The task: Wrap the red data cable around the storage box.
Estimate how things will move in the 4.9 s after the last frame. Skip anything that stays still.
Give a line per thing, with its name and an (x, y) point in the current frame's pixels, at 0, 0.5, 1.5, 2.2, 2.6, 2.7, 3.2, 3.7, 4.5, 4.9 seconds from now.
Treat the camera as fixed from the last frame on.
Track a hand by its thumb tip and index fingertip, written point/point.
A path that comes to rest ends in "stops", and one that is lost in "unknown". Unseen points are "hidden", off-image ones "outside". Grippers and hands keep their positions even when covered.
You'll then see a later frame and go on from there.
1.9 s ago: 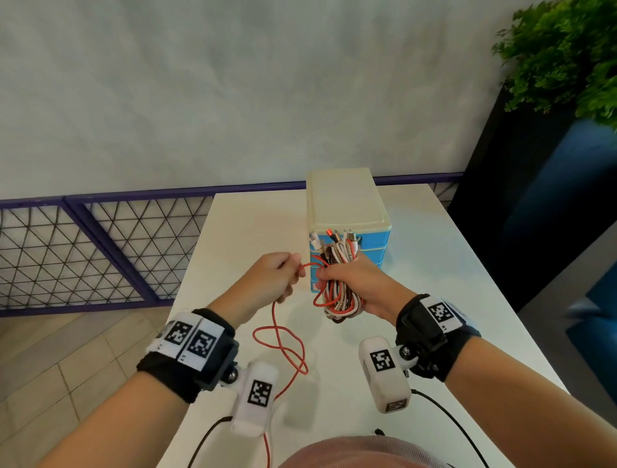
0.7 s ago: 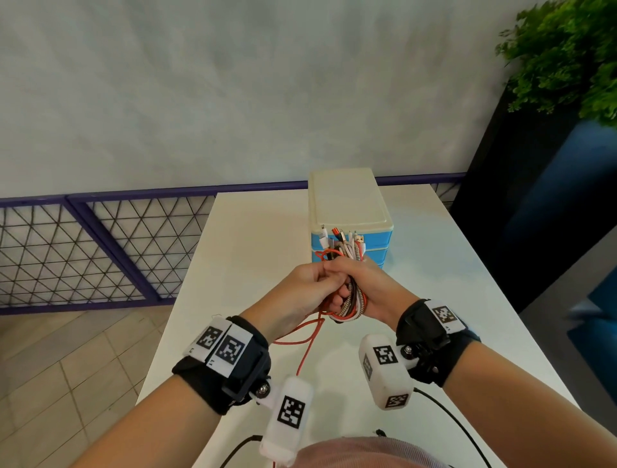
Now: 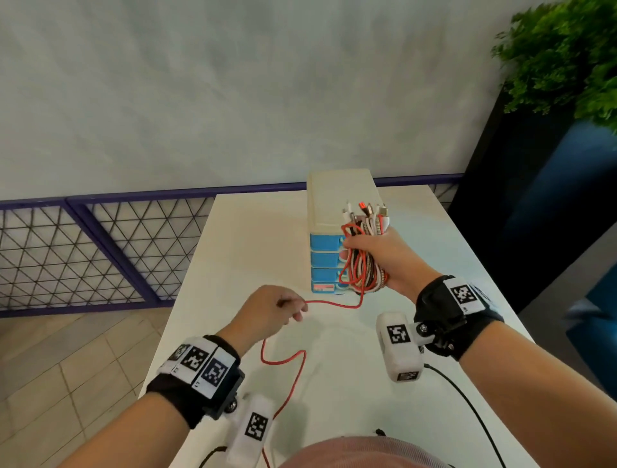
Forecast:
bundle of red, white and black data cables: (364, 252) (342, 280) (342, 277) (373, 253) (347, 281) (342, 286) (357, 274) (346, 273) (350, 278) (343, 285)
left hand: (298, 303)/(307, 314) (311, 256)/(316, 266) (341, 258)/(346, 271) (324, 332)/(326, 346) (321, 271)/(319, 273) (318, 270)/(315, 274) (313, 276)/(323, 276) (345, 272)/(346, 284) (324, 277)/(328, 273) (324, 277)/(316, 246)
right hand: (344, 241)/(345, 236) (316, 273)/(314, 263) (335, 243)/(329, 264) (357, 241)/(357, 236) (318, 279)/(317, 265) (316, 280)/(315, 268) (334, 253)/(337, 260) (325, 262)/(328, 260) (327, 267)/(323, 265) (321, 279)/(319, 276)

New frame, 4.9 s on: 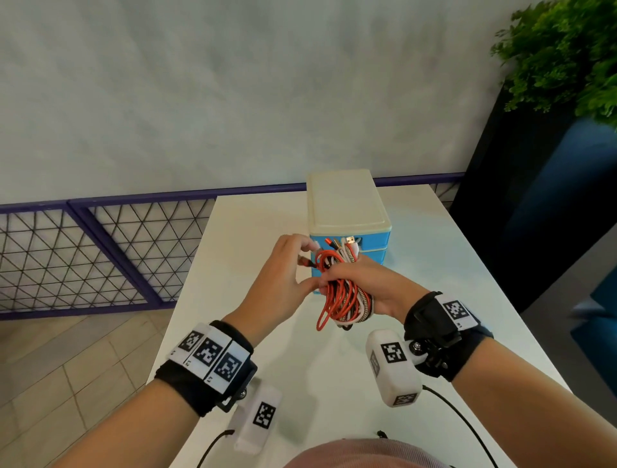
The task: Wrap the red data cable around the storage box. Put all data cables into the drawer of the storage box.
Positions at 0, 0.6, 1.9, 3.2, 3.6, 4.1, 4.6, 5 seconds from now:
bundle of red, white and black data cables: (343, 287) (334, 313) (332, 317) (305, 332) (318, 327) (355, 286) (351, 277) (377, 242)
blue plastic drawer: (362, 242) (362, 242) (362, 242) (362, 242) (362, 242) (350, 240) (352, 245) (351, 255)
left hand: (324, 278)/(315, 248) (332, 300)/(354, 268) (331, 321)/(328, 301) (326, 337)/(322, 338) (342, 323)/(333, 329) (297, 249)/(318, 222) (313, 238)/(327, 227) (324, 249)/(324, 236)
right hand: (321, 280)/(319, 277) (313, 280)/(305, 272) (330, 243)/(296, 287) (332, 307)/(317, 289) (347, 304)/(337, 299) (370, 284)/(366, 273) (360, 280)/(365, 272) (384, 262)/(393, 251)

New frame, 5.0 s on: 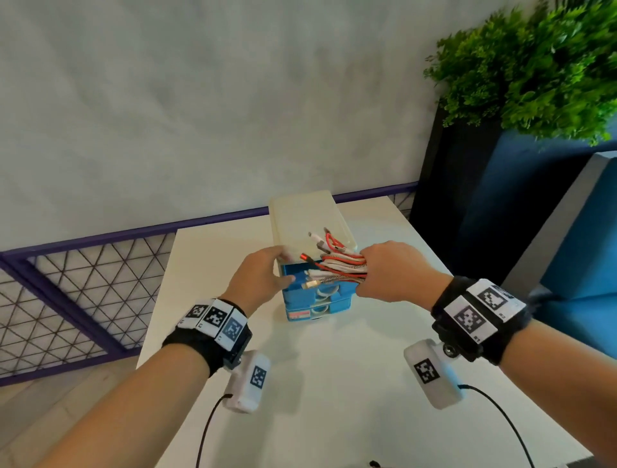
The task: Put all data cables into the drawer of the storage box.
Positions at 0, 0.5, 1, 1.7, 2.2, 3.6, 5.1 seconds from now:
bundle of red, white and black data cables: (344, 265) (336, 291) (319, 276) (315, 282) (313, 283) (309, 284) (321, 277)
blue plastic drawer: (321, 281) (321, 294) (325, 300) (324, 300) (322, 299) (315, 307) (331, 289)
left hand: (293, 278)/(292, 265) (301, 304)/(291, 255) (310, 312)/(293, 251) (304, 311)/(316, 253) (305, 311)/(313, 258) (298, 299)/(310, 260) (307, 314)/(297, 255)
right hand: (354, 284)/(361, 272) (366, 302)/(370, 286) (338, 281)/(345, 279) (330, 287)/(338, 284) (331, 285)/(338, 283) (312, 299)/(326, 260) (317, 264)/(318, 233)

